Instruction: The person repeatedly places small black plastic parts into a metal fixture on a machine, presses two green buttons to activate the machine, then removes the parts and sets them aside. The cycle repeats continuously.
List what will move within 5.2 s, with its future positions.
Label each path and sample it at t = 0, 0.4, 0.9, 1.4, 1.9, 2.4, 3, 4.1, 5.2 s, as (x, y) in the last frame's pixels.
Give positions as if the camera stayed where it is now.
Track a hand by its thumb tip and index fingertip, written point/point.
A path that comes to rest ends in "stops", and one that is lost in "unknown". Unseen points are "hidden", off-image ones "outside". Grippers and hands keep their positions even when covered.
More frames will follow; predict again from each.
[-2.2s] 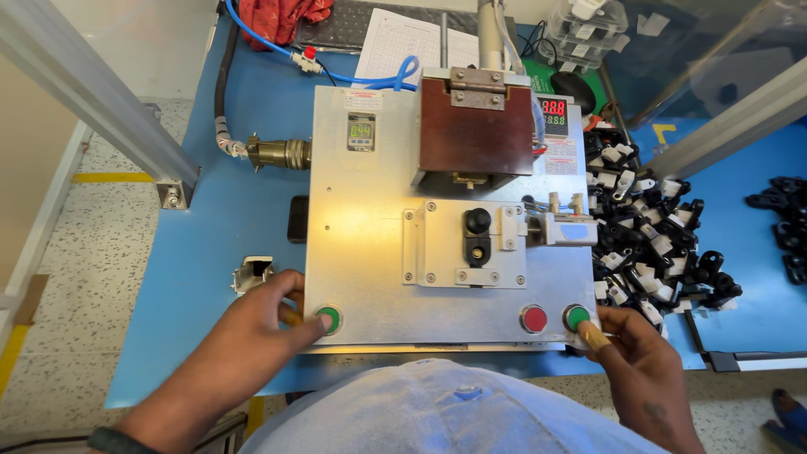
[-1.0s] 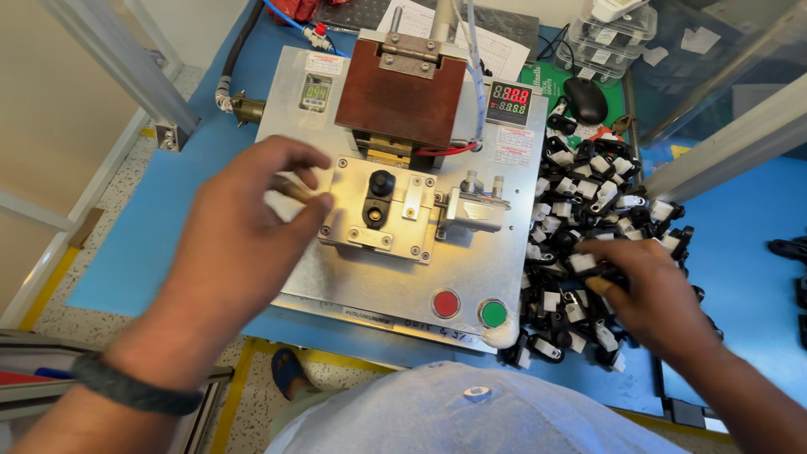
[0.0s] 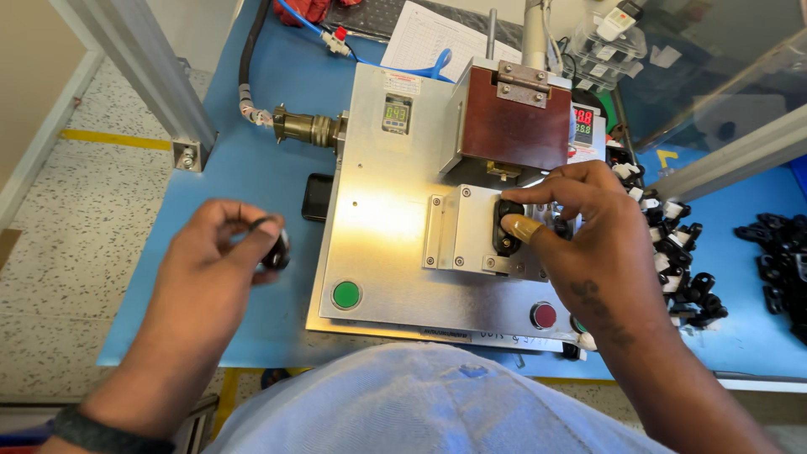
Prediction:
black plastic part: (274, 248) (296, 282) (295, 285) (302, 287) (309, 290) (309, 283) (302, 283) (435, 225) hidden
black plastic part: (507, 227) (501, 225) (501, 225) (495, 224) (500, 228) (501, 221) (503, 224) (503, 224) (289, 282)
left hand: (273, 226)/(272, 226) (352, 289)/(340, 282) (356, 289)/(345, 287) (362, 307)/(341, 272) (362, 309)/(344, 270) (358, 304)/(343, 272) (353, 289)/(345, 277) (504, 239)/(485, 202) (341, 292)/(324, 279)
right hand: (509, 230)/(503, 197) (586, 275)/(625, 243) (577, 313)/(578, 305) (521, 237)/(536, 209) (501, 213)/(516, 219) (505, 203)/(521, 218) (581, 321)/(583, 302) (609, 304)/(598, 281) (508, 229)/(498, 193)

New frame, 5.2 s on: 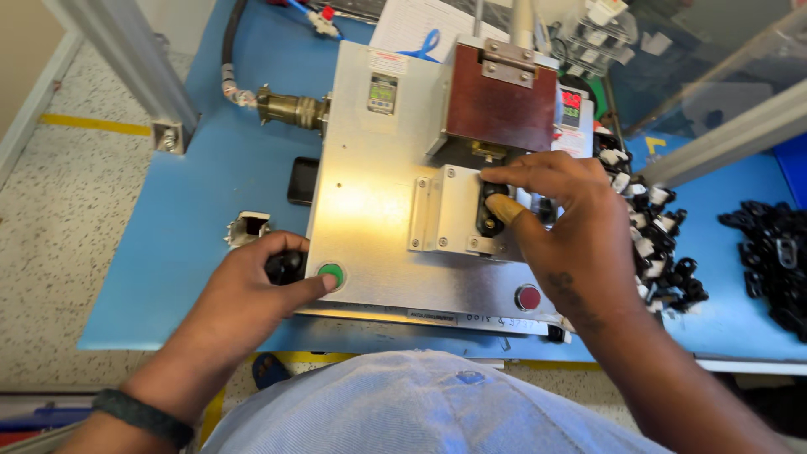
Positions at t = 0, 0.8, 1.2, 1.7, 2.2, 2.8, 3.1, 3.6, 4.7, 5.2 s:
black plastic part: (285, 266) (292, 264) (263, 260) (277, 264) (291, 262) (290, 257) (286, 257) (276, 261) hidden hidden
black plastic part: (490, 209) (472, 212) (477, 207) (492, 210) (491, 211) (485, 207) (485, 207) (485, 207) (354, 134) (276, 262)
left hand: (337, 275)/(321, 262) (345, 277)/(328, 273) (298, 260)/(293, 251) (312, 269)/(313, 261) (344, 277)/(331, 267) (342, 273)/(325, 269) (338, 275)/(315, 269) (330, 268)/(306, 261) (407, 148)/(386, 139) (327, 269)/(308, 264)
right hand: (506, 212)/(497, 175) (572, 304)/(570, 286) (509, 220)/(520, 196) (495, 199)/(505, 199) (494, 197)/(504, 197) (572, 317)/(567, 308) (562, 303)/(562, 297) (582, 290)/(586, 296) (516, 206)/(509, 178) (491, 210)/(488, 178)

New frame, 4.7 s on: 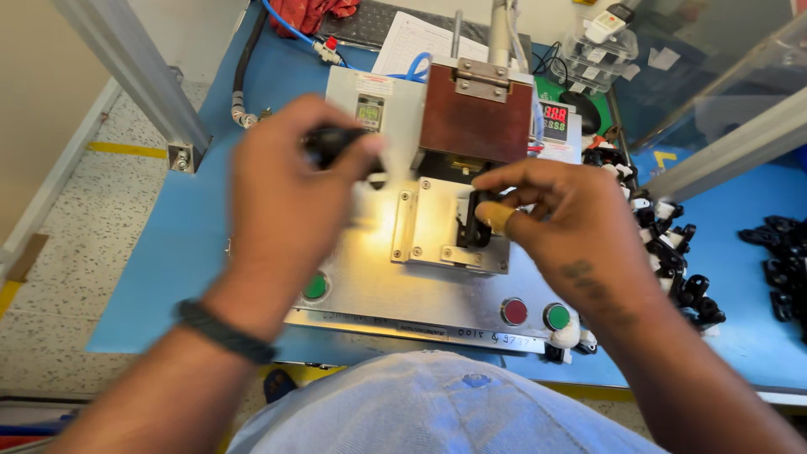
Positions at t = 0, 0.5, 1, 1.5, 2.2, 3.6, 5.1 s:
black plastic part: (333, 145) (267, 269) (276, 265) (269, 267) (223, 272) (275, 263) hidden
black plastic part: (478, 218) (468, 221) (468, 220) (468, 220) (460, 219) (458, 224) (437, 201)
left hand: (377, 156)/(358, 148) (311, 275)/(295, 271) (327, 281)/(313, 275) (317, 278)/(304, 277) (259, 265)/(264, 264) (327, 283)/(303, 275) (491, 211)/(477, 187)
right hand: (490, 213)/(484, 186) (465, 217)/(462, 186) (562, 326)/(567, 314) (567, 297)/(577, 279) (452, 209)/(463, 206) (556, 320)/(552, 312) (628, 235)/(615, 209)

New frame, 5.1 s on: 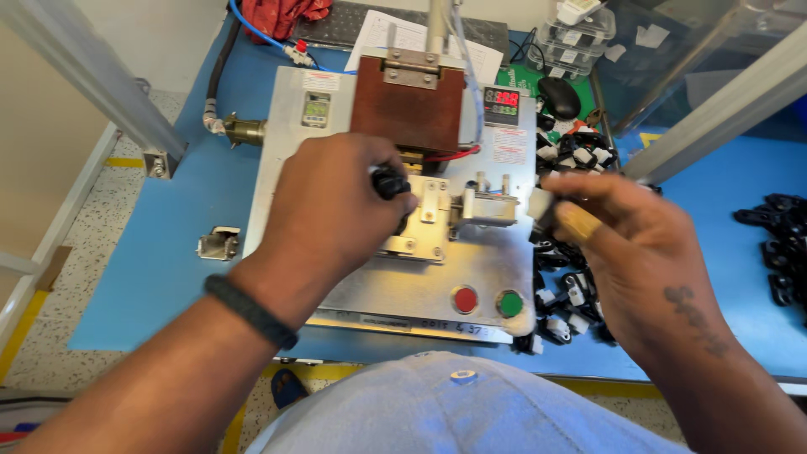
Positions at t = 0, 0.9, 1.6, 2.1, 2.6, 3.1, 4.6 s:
black plastic part: (395, 195) (240, 266) (234, 265) hidden hidden hidden hidden
black plastic part: (546, 211) (405, 212) (405, 212) (387, 206) (395, 213) (391, 215) (398, 210)
left hand: (416, 198)/(400, 175) (252, 273)/(230, 265) (271, 284)/(241, 271) unknown
right hand: (565, 220)/(553, 193) (424, 218)/(436, 173) (517, 314)/(521, 305) (372, 218)/(382, 183) (388, 188)/(398, 207) (383, 197)/(395, 212) (535, 280)/(538, 259)

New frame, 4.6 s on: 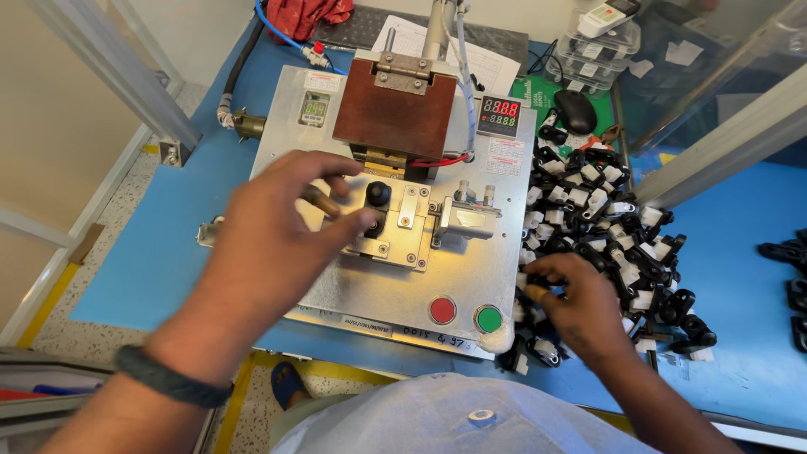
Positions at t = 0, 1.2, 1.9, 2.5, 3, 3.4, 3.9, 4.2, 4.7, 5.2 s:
black plastic part: (375, 209) (211, 271) (207, 267) (215, 270) (213, 267) (218, 264) (212, 268) (217, 268) (221, 272) (299, 221)
black plastic part: (540, 282) (417, 227) (399, 222) (401, 220) (395, 222) (389, 218) (371, 218) stops
left hand: (360, 223)/(346, 172) (242, 276)/(254, 271) (251, 278)/(255, 281) (249, 300)/(252, 263) (243, 299)/(249, 258) (246, 295)/(254, 254) (249, 276)/(255, 274) (255, 277)/(259, 272) (263, 278)/(259, 276) (349, 239)/(334, 200)
right hand: (528, 290)/(532, 269) (343, 200)/(343, 178) (489, 325)/(489, 313) (346, 215)/(354, 190) (345, 196)/(356, 208) (352, 190)/(359, 204) (486, 333)/(502, 314) (489, 324)/(493, 315) (494, 323)/(497, 317) (520, 288)/(517, 275)

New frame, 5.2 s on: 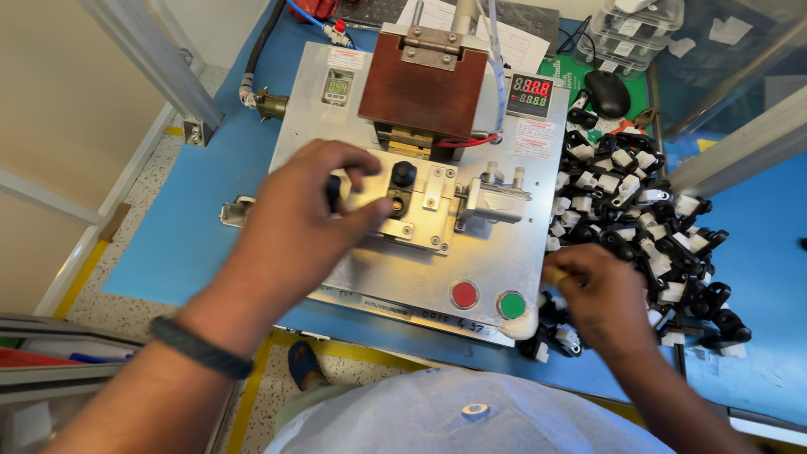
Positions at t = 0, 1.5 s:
black plastic part: (333, 192) (164, 216)
black plastic part: (400, 189) (200, 221)
left hand: (383, 212)/(369, 172) (213, 211)/(207, 204)
right hand: (551, 275)/(548, 261) (372, 201)/(398, 183)

